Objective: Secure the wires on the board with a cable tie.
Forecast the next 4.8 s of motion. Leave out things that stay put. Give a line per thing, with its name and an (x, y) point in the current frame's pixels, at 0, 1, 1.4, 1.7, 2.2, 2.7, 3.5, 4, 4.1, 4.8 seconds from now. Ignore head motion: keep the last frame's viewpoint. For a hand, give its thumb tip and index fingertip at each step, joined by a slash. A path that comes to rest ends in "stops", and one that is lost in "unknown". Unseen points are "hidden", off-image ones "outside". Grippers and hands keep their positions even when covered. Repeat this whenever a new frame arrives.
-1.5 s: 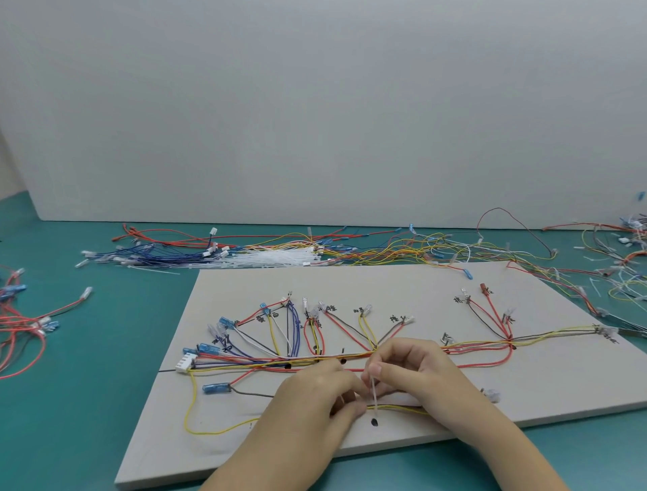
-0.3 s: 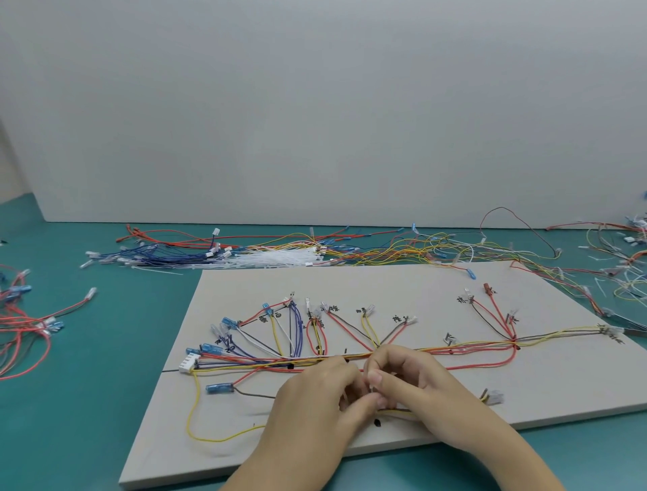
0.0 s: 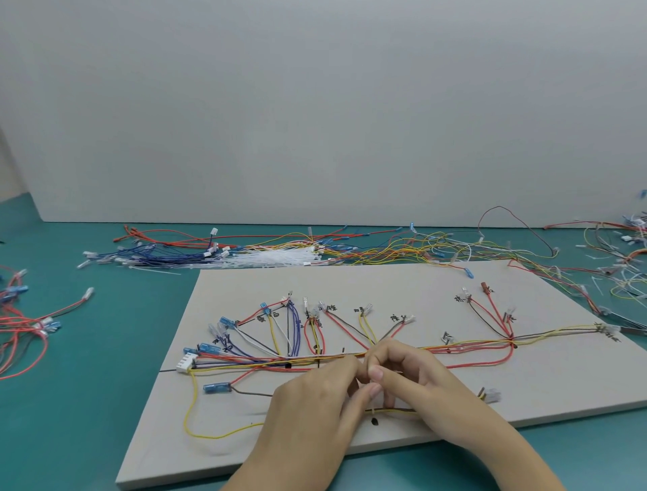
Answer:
white cable tie: (373, 397) (374, 393) (375, 396) (376, 395) (379, 391) (382, 390) (381, 392) (374, 384) (373, 382) (370, 380)
yellow and black wire pair: (378, 410) (381, 413) (380, 412) (383, 412) (388, 415) (387, 417) (386, 418) (383, 414) (383, 414) (332, 420)
left hand: (382, 388)/(367, 380) (385, 402)/(381, 397) (386, 400)/(384, 399) (387, 407)/(384, 403) (393, 416)/(386, 406) (392, 424)/(387, 419) (388, 422)/(381, 405) (385, 415)/(384, 403) (384, 413)/(383, 403) (224, 277)/(234, 274)
right hand: (368, 367)/(374, 378) (369, 364)/(370, 376) (368, 378)/(372, 381) (368, 380)/(375, 377) (370, 370)/(383, 374) (371, 377)/(389, 381) (371, 381)/(386, 383) (393, 343)/(381, 363) (408, 332)/(399, 355) (415, 327)/(402, 349)

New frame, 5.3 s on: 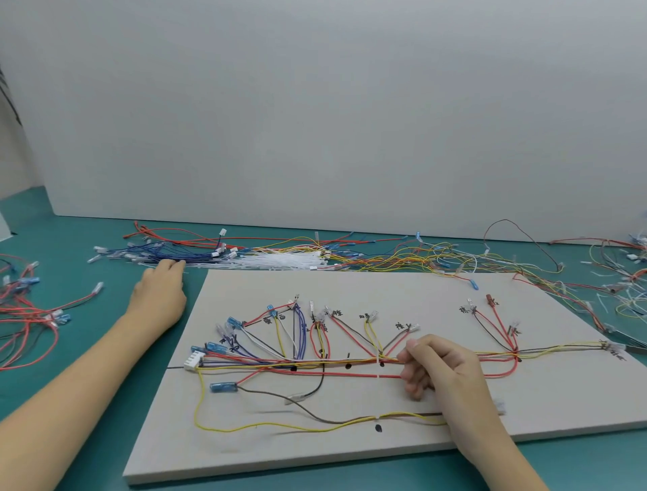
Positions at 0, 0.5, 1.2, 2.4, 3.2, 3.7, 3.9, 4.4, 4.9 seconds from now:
white cable tie: (162, 267) (162, 267) (180, 283) (258, 261) (308, 276) (315, 289) (322, 276) (350, 275) (367, 275)
left hand: (173, 283)/(178, 263) (170, 284)/(175, 262) (172, 285)/(181, 281) (251, 256)/(262, 256) (275, 263)/(283, 259) (284, 271)/(293, 266) (289, 278)/(300, 274) (300, 298)/(304, 302) (295, 357)/(299, 347)
right hand: (407, 344)/(400, 365) (408, 342)/(399, 364) (410, 341)/(400, 364) (432, 319)/(415, 336) (332, 285)/(319, 291) (334, 291)/(330, 294) (346, 282)/(340, 287) (357, 279)/(347, 275) (374, 274)/(366, 273)

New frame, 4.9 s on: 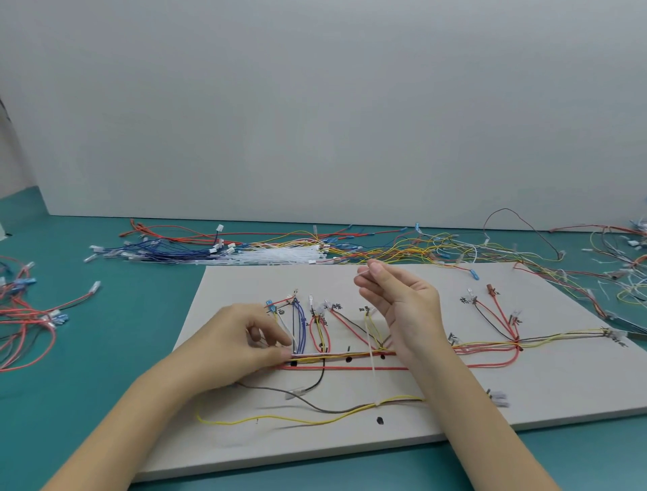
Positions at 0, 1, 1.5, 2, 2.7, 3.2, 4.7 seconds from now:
white cable tie: (364, 268) (367, 294) (366, 304) (383, 312) (371, 322) (359, 323) (327, 336)
yellow and black wire pair: (336, 416) (332, 420) (331, 399) (336, 379) (339, 373) (339, 400) (352, 408)
left hand: (294, 352)/(298, 342) (278, 400)/(270, 387) (287, 381)/(281, 386) (287, 340)/(287, 363) (283, 328)/(287, 347) (288, 337)/(294, 350) (290, 361)/(290, 351)
right hand: (373, 267)/(365, 266) (367, 268)/(361, 268) (370, 269)/(361, 267) (367, 272)/(354, 268) (348, 287)/(334, 288) (347, 295)/(336, 301) (320, 349)/(314, 349)

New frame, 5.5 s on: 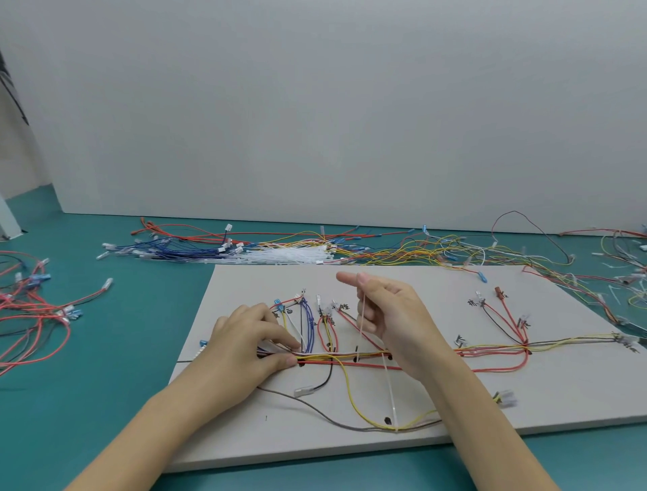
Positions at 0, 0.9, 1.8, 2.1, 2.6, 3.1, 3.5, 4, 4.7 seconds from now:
white cable tie: (361, 322) (356, 281) (326, 321) (321, 303) (301, 326) (299, 318) (302, 322) (309, 321) (297, 332)
left hand: (302, 357)/(304, 353) (299, 360)/(300, 350) (300, 350)/(301, 348) (300, 351)/(296, 345) (299, 354)/(285, 344) (299, 355)/(286, 342) (298, 357)/(293, 350) (297, 342)/(292, 345) (296, 349)/(291, 350)
right hand: (357, 272)/(336, 276) (363, 272)/(350, 266) (338, 282)/(339, 292) (333, 271)/(336, 280) (303, 292)/(304, 296) (294, 311)/(292, 297) (304, 309)/(298, 302) (313, 296)/(307, 290) (298, 326)/(294, 312)

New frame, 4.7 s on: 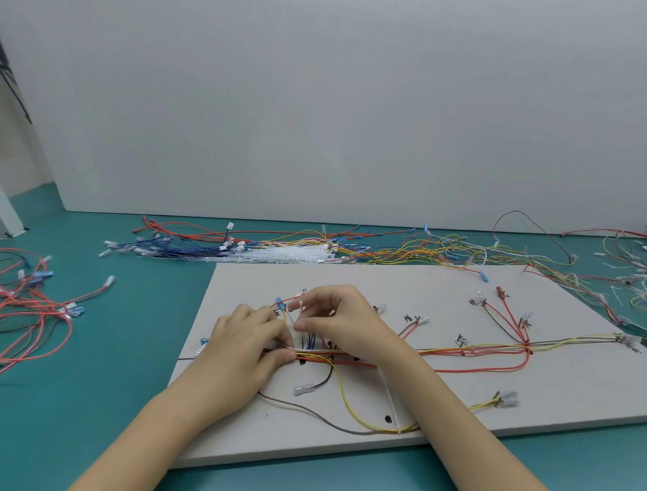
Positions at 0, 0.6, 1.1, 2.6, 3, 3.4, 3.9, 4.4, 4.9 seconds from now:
left hand: (297, 346)/(292, 347) (288, 357)/(298, 358) (295, 407)/(297, 347) (305, 387)/(297, 378) (298, 362)/(288, 372) (293, 343)/(287, 359) (298, 327)/(296, 340) (313, 343)/(313, 344) (295, 337)/(282, 330)
right hand: (299, 324)/(295, 310) (300, 315)/(291, 317) (302, 315)/(293, 318) (298, 313)/(291, 319) (301, 312)/(292, 319) (299, 314)/(291, 321) (299, 320)/(288, 331) stops

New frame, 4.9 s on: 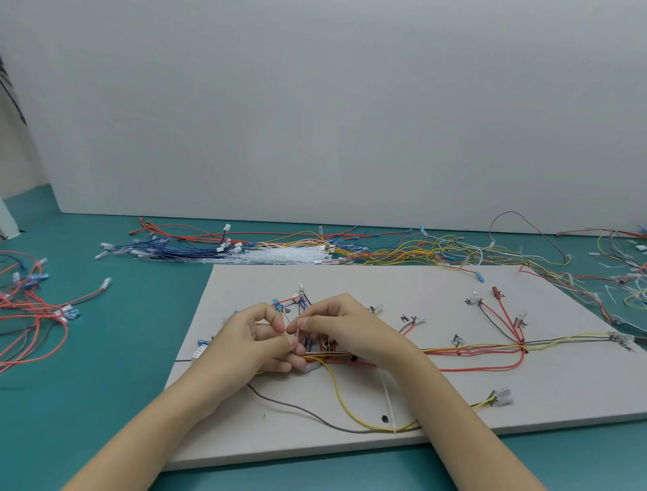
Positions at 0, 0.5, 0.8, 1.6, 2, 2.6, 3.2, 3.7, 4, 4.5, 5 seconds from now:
left hand: (292, 338)/(279, 331) (292, 338)/(278, 333) (292, 338)/(278, 333) (292, 339)/(279, 333) (290, 338)/(279, 334) (292, 337)/(278, 334) (292, 337)/(278, 334) (292, 337)/(278, 334) (293, 336)/(279, 335) (291, 338)/(278, 336) (291, 338)/(298, 328)

